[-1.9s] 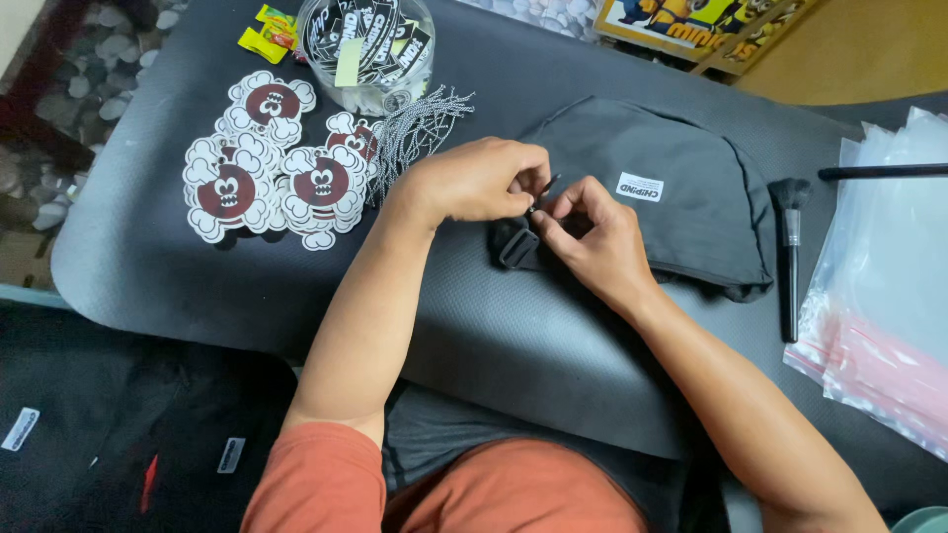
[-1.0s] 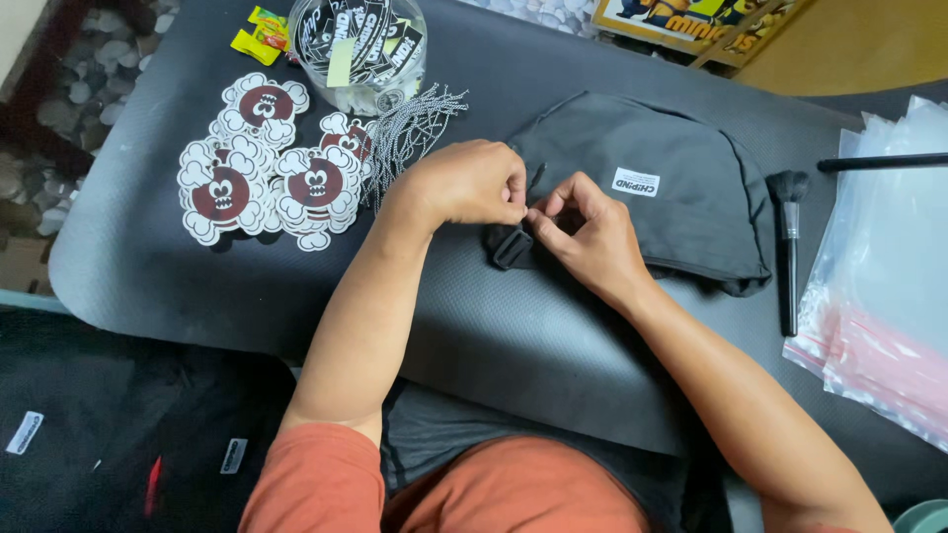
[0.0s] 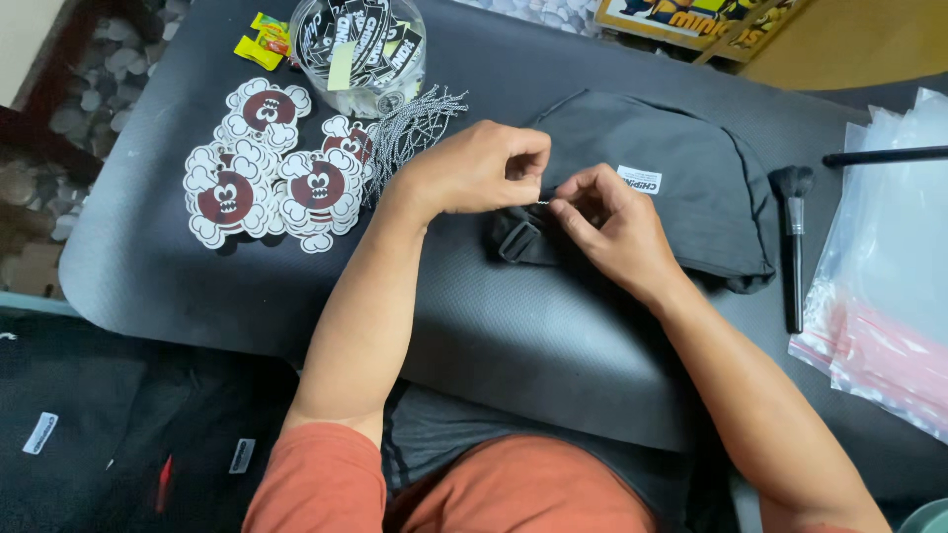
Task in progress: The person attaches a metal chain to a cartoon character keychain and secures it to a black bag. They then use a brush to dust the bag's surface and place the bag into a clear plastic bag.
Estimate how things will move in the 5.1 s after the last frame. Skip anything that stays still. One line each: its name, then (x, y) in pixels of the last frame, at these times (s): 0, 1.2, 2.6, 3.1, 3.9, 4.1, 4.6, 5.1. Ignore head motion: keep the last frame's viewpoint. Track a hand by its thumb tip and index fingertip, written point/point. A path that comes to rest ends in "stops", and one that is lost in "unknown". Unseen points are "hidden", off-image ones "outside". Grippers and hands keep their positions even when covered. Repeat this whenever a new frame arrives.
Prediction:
cartoon skull hang tag: (227, 197) (227, 197) (219, 201) (240, 170) (252, 128) (328, 126) (585, 179) (614, 148)
black-and-white tag string: (542, 203) (545, 202) (537, 212) (537, 212) (539, 213) (536, 215) (541, 214) (576, 208)
left hand: (535, 187)/(523, 186) (553, 178)/(554, 165) (260, 231)/(198, 165) (272, 193)/(221, 134) (221, 101)/(194, 44) (306, 98)/(307, 83) (577, 159)/(584, 135) (570, 214)/(562, 206)
right hand: (556, 209)/(563, 195) (565, 198)/(570, 183) (591, 182)/(594, 178) (587, 185)/(590, 182) (591, 185)/(590, 185) (597, 182)/(593, 180) (595, 177)/(600, 162) (635, 148)/(644, 135)

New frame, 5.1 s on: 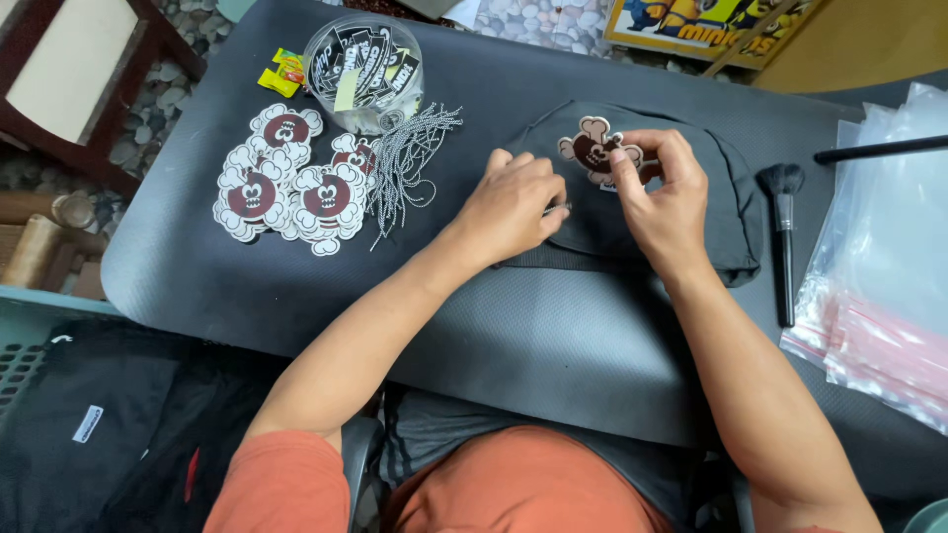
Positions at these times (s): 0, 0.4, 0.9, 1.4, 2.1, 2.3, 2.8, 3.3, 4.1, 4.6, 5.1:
cartoon skull hang tag: (595, 151) (572, 154) (545, 164) (538, 166) (530, 163) (530, 166) (533, 165) (535, 158) (545, 148) stops
black-and-white tag string: (566, 209) (560, 181) hidden hidden hidden hidden hidden hidden (523, 207) (523, 206) hidden
left hand: (562, 215)/(553, 208) (553, 193)/(553, 189) (551, 182)/(552, 182) (556, 184)/(554, 183) (550, 178)/(549, 183) stops
right hand: (617, 150)/(624, 138) (595, 163)/(601, 152) (568, 179)/(574, 170) (563, 182)/(566, 174) (560, 182)/(561, 172) (561, 181)/(562, 174) (560, 178)/(565, 175) (563, 179)/(565, 171) (563, 176)/(574, 177) stops

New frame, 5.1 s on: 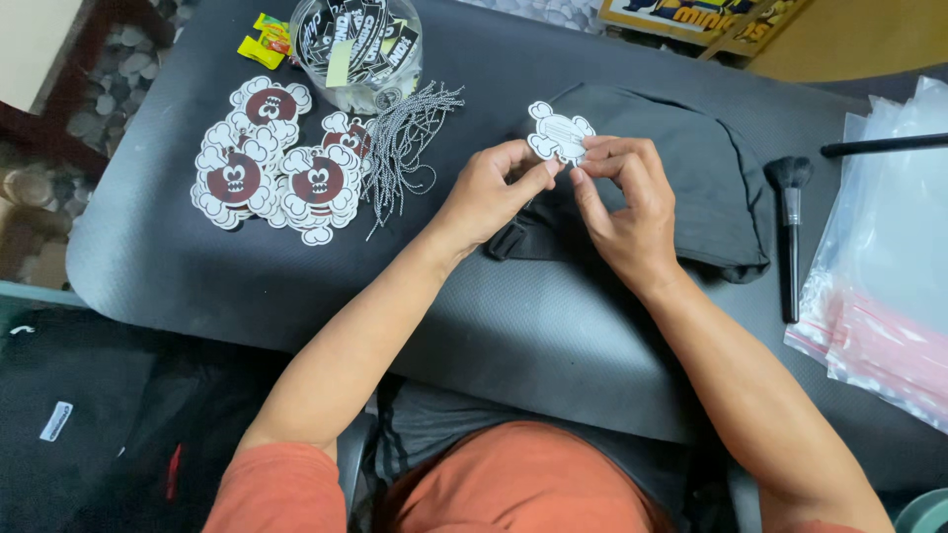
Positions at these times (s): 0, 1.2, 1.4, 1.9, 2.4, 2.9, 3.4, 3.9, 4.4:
cartoon skull hang tag: (561, 135) (564, 145) (563, 146) (559, 150) (549, 135) (544, 151) (547, 162) (550, 168) (554, 174)
black-and-white tag string: hidden (564, 190) (561, 197) (551, 206) (544, 199) (545, 206) (556, 182) hidden hidden
left hand: (558, 167)/(558, 173) (560, 182)/(558, 181) (552, 186)/(542, 182) (537, 173)/(548, 145) (528, 148)/(523, 150) (531, 158)/(535, 145) (539, 168)/(539, 161) (541, 174)/(541, 172) (543, 181)/(548, 179)
right hand: (575, 166)/(587, 166) (580, 172)/(586, 181) (577, 173)/(586, 183) (569, 179)/(575, 182) (576, 175)/(579, 178) (559, 181)/(562, 177) (566, 178)/(595, 176) (566, 177)/(598, 185) (567, 179)/(601, 187)

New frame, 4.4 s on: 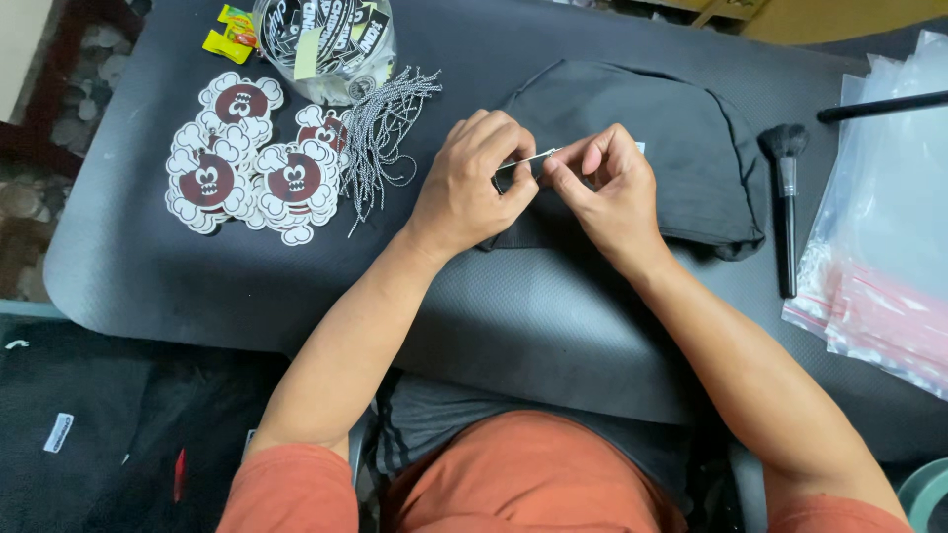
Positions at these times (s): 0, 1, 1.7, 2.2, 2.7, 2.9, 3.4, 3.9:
cartoon skull hang tag: (535, 157) (538, 160) (538, 166) (537, 173) (530, 157) (521, 154) (529, 146) (532, 134)
left hand: (523, 165)/(526, 163) (518, 168)/(525, 173) (517, 177)/(528, 179) (519, 180)/(533, 181) (521, 164)/(529, 152) (497, 163)/(482, 143) (508, 180)/(473, 174) (503, 172)/(480, 178)
right hand: (549, 161)/(585, 168) (543, 167)/(582, 182) (544, 173)/(549, 145) (544, 177)/(545, 163) (554, 170)/(554, 169) (556, 172)/(556, 172) (559, 173)/(562, 167) (560, 163)/(558, 160)

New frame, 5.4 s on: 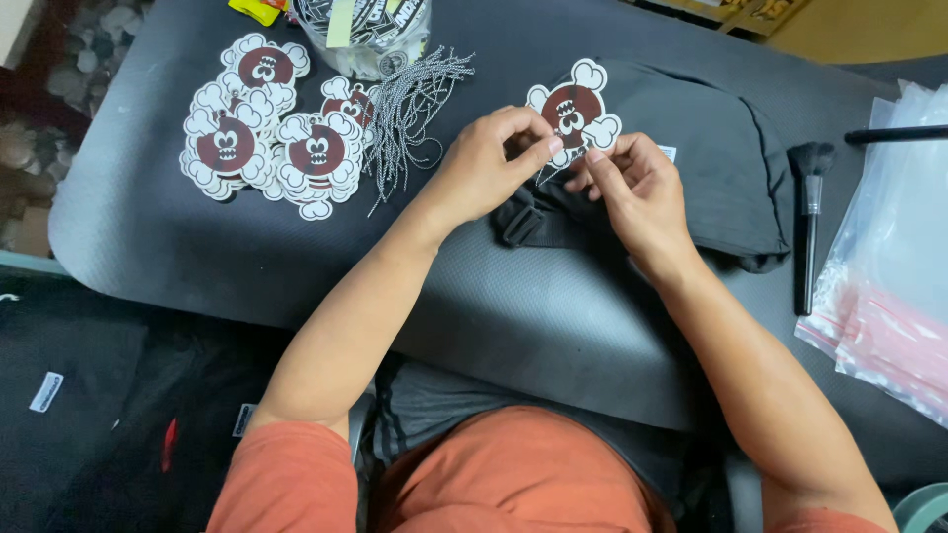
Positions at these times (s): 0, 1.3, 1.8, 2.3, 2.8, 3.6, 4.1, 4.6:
cartoon skull hang tag: (572, 113) (571, 116) (572, 114) (587, 129) (597, 125) (557, 129) (567, 135) (577, 131)
black-and-white tag string: (550, 175) (545, 176) (545, 177) (550, 176) (567, 159) (572, 155) (567, 166) (565, 166)
left hand: (553, 146)/(554, 144) (548, 136)/(549, 141) (556, 136)/(546, 149) (560, 146)/(553, 157) (563, 166)/(561, 168) (564, 170)/(549, 174) (560, 167)/(543, 172) (558, 155)/(543, 165)

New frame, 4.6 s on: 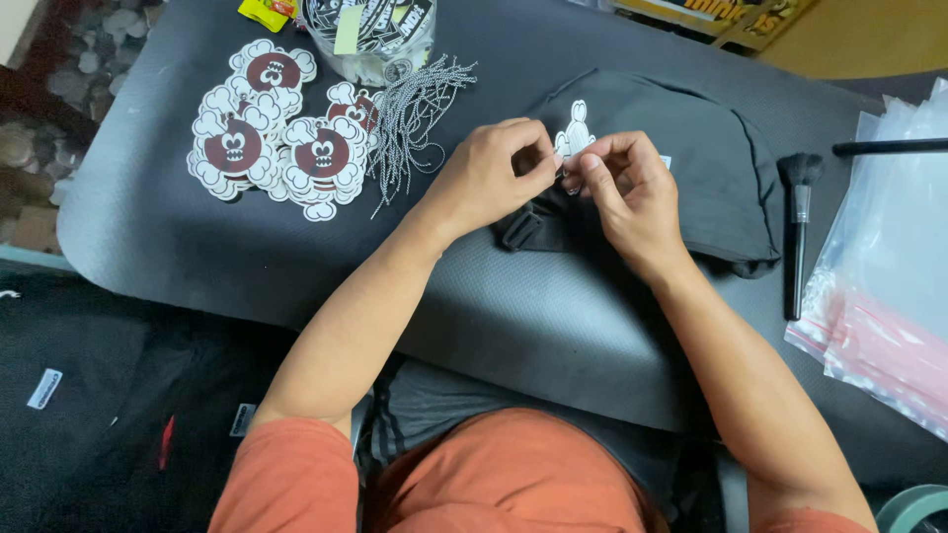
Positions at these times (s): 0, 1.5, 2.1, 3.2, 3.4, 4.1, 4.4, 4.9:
cartoon skull hang tag: (575, 138) (566, 183) (571, 161) (577, 150) (580, 144) (572, 146) (592, 122) (594, 118)
black-and-white tag string: (563, 172) (560, 151) (561, 147) (543, 183) (544, 186) (558, 169) (562, 160) (561, 161)
left hand: (557, 160)/(542, 170) (556, 162)/(555, 164) (553, 159)/(551, 162) (554, 162)/(555, 164) (551, 161)/(555, 161) (553, 187)/(552, 186) (555, 183)/(556, 181) (554, 178)/(546, 187)
right hand: (587, 156)/(591, 153) (554, 205)/(581, 143) (568, 181)/(577, 168) (585, 161)/(593, 157) (585, 163)/(595, 151) (581, 164)/(595, 151) (601, 148)/(617, 134) (630, 136)/(623, 128)

